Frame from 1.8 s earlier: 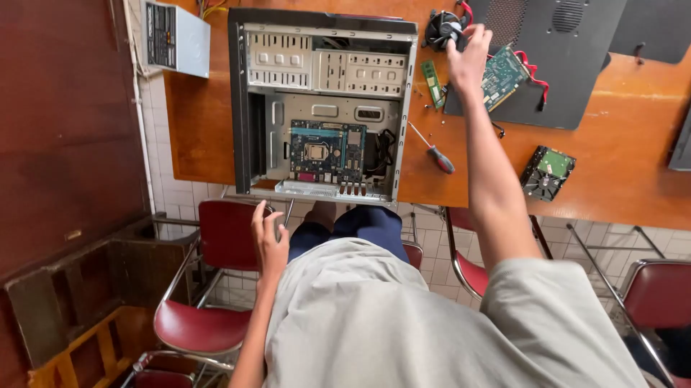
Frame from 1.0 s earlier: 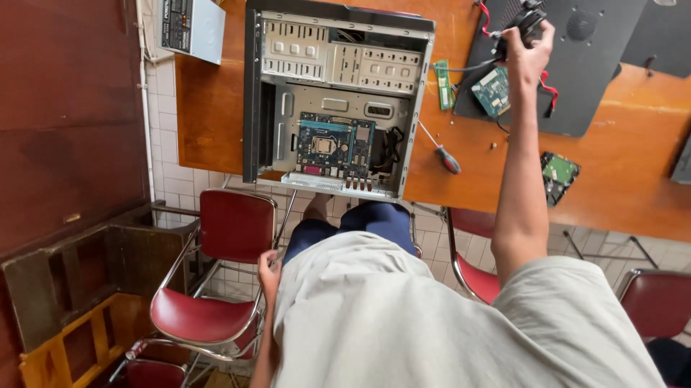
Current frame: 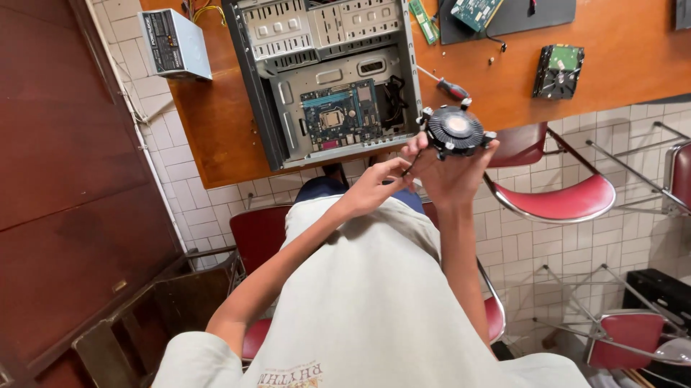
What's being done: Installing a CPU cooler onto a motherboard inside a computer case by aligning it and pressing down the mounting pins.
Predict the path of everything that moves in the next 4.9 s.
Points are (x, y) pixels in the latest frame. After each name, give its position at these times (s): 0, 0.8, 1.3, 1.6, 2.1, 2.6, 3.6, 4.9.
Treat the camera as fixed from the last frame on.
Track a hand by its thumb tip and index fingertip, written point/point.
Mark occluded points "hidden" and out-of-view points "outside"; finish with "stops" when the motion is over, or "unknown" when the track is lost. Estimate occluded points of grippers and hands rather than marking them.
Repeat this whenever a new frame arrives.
black round CPU cooler: (455, 130) (452, 204) (454, 203) (457, 203) (458, 205) (460, 208) (467, 225) (439, 223)
left hand: (415, 178)/(417, 178) (349, 208)/(336, 216) (345, 208)/(335, 216) (346, 205)/(340, 214) (342, 203)/(340, 212) (347, 206)/(345, 211) (326, 190)/(330, 185) (323, 177)/(325, 170)
right hand: (490, 140)/(431, 127) (468, 210)/(442, 185) (479, 207)/(438, 184) (484, 207)/(439, 185) (487, 208)/(438, 185) (490, 213)/(439, 187) (493, 232)/(451, 198) (466, 230)/(421, 203)

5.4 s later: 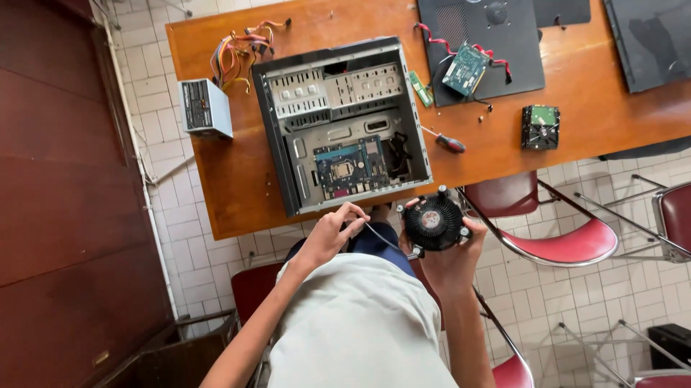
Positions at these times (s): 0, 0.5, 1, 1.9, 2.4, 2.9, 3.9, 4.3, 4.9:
black round CPU cooler: (433, 222) (437, 214) (435, 221) (438, 191) (434, 181) (428, 198) (441, 210) (444, 208) (433, 220)
left hand: (364, 221)/(364, 218) (382, 249)/(372, 244) (377, 231)/(368, 231) (412, 201)/(416, 200) (417, 171)/(399, 157) (403, 192)/(387, 193) (421, 206)/(402, 194) (423, 208)/(428, 191) (414, 218)/(418, 206)
right hand: (465, 217)/(424, 196) (472, 205)/(435, 188) (465, 213)/(423, 195) (467, 173)/(431, 175) (429, 193)/(418, 162) (426, 210)/(416, 182) (428, 232)/(448, 180) (429, 233)/(446, 186) (425, 246)/(425, 202)

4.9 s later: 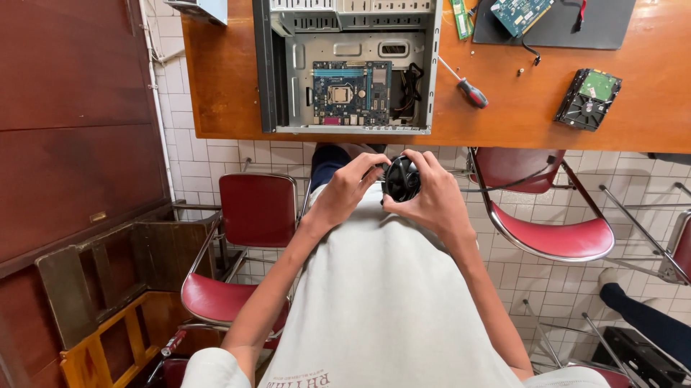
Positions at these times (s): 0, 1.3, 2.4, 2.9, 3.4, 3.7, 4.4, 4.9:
black round CPU cooler: (402, 179) (390, 177) (345, 139) (402, 146) (389, 180) (381, 180) (380, 138) (342, 81)
left hand: (381, 171)/(390, 159) (374, 167)/(380, 156) (334, 126)/(337, 105) (24, 242)/(135, 175) unknown
right hand: (385, 203)/(401, 157) (366, 196)/(394, 156) (330, 148)/(359, 115) (401, 133)/(409, 133) (389, 175)/(395, 168) (382, 170)/(399, 161) (379, 133)/(394, 113) (361, 59)/(340, 63)

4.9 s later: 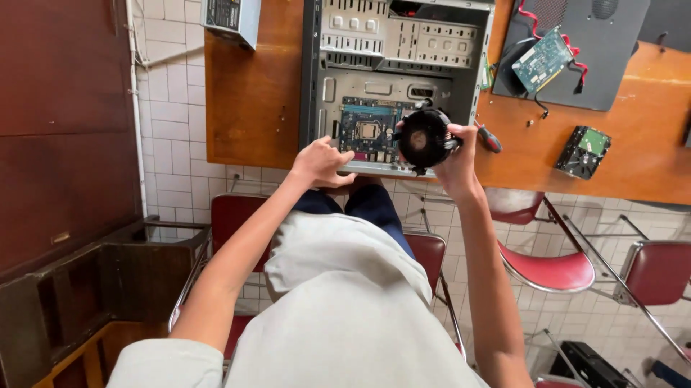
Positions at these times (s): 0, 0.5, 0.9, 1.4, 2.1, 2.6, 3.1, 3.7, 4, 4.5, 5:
black round CPU cooler: (424, 138) (428, 163) (438, 189) (460, 197) (461, 236) (477, 228) (484, 201) (548, 176) (520, 170) (551, 304) (376, 121)
left hand: (354, 179)/(343, 160) (356, 175)/(340, 156) (356, 174)/(340, 155) (355, 175)/(341, 152) (351, 175)/(337, 154) (352, 175)/(338, 154) (354, 174)/(340, 151) (359, 172)/(367, 129) (360, 173)/(365, 129) (359, 175)/(351, 139) (359, 179)/(348, 147)
right hand: (450, 122)/(423, 121) (461, 148)/(422, 148) (467, 190)/(426, 175) (488, 203)/(449, 184) (490, 247)/(450, 213) (511, 240)/(474, 215) (516, 212)/(482, 188) (559, 215)/(568, 149) (520, 201)/(530, 141) (571, 274)/(563, 248) (360, 131)/(383, 106)

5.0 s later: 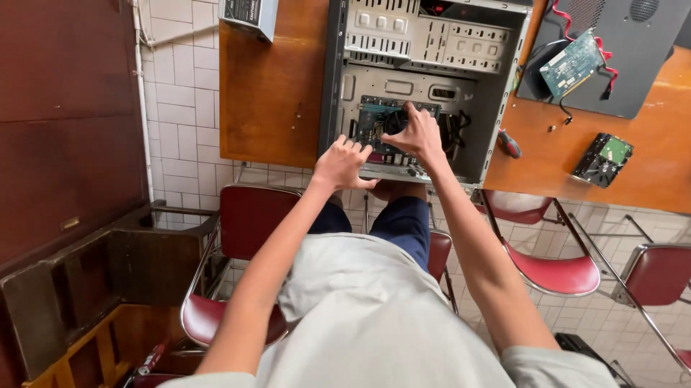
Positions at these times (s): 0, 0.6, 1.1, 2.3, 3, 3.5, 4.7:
black round CPU cooler: (397, 125) (387, 125) (384, 124) (387, 130) stops
left hand: (376, 184)/(366, 149) (381, 184)/(368, 150) (381, 182)/(361, 155) (377, 180)/(359, 153) (377, 181)/(359, 153) (380, 181)/(361, 154) (369, 144)/(374, 114)
right hand: (380, 135)/(405, 109) (374, 136)/(398, 115) (369, 136)/(396, 111) (400, 148)/(399, 116) (398, 150)/(411, 130) (397, 147)/(400, 143) (396, 151)/(400, 120)

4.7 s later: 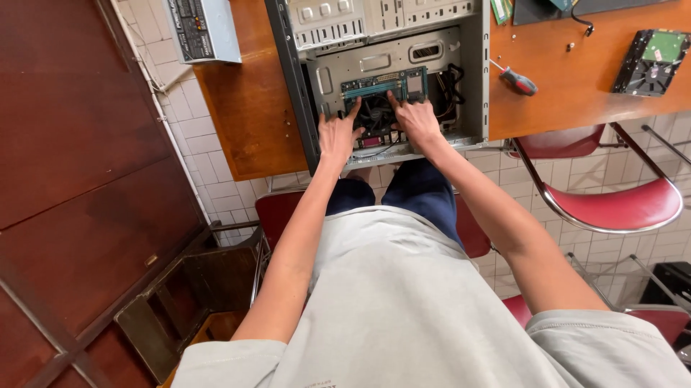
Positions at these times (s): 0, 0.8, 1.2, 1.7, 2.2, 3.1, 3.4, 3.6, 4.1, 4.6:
left hand: (363, 130)/(358, 99) (364, 127)/(338, 96) (363, 128)/(340, 105) (364, 129)/(340, 107) (364, 130)/(339, 107) (366, 127)/(343, 103) (362, 127)/(341, 102) (362, 127)/(340, 101) (361, 131)/(334, 97) (359, 132)/(351, 96)
right hand: (393, 128)/(388, 95) (390, 127)/(388, 91) (391, 126)/(393, 98) (393, 127)/(401, 105) (389, 126)/(398, 98) (400, 122)/(391, 94) (398, 121)/(391, 94) (396, 124)/(386, 96) stops

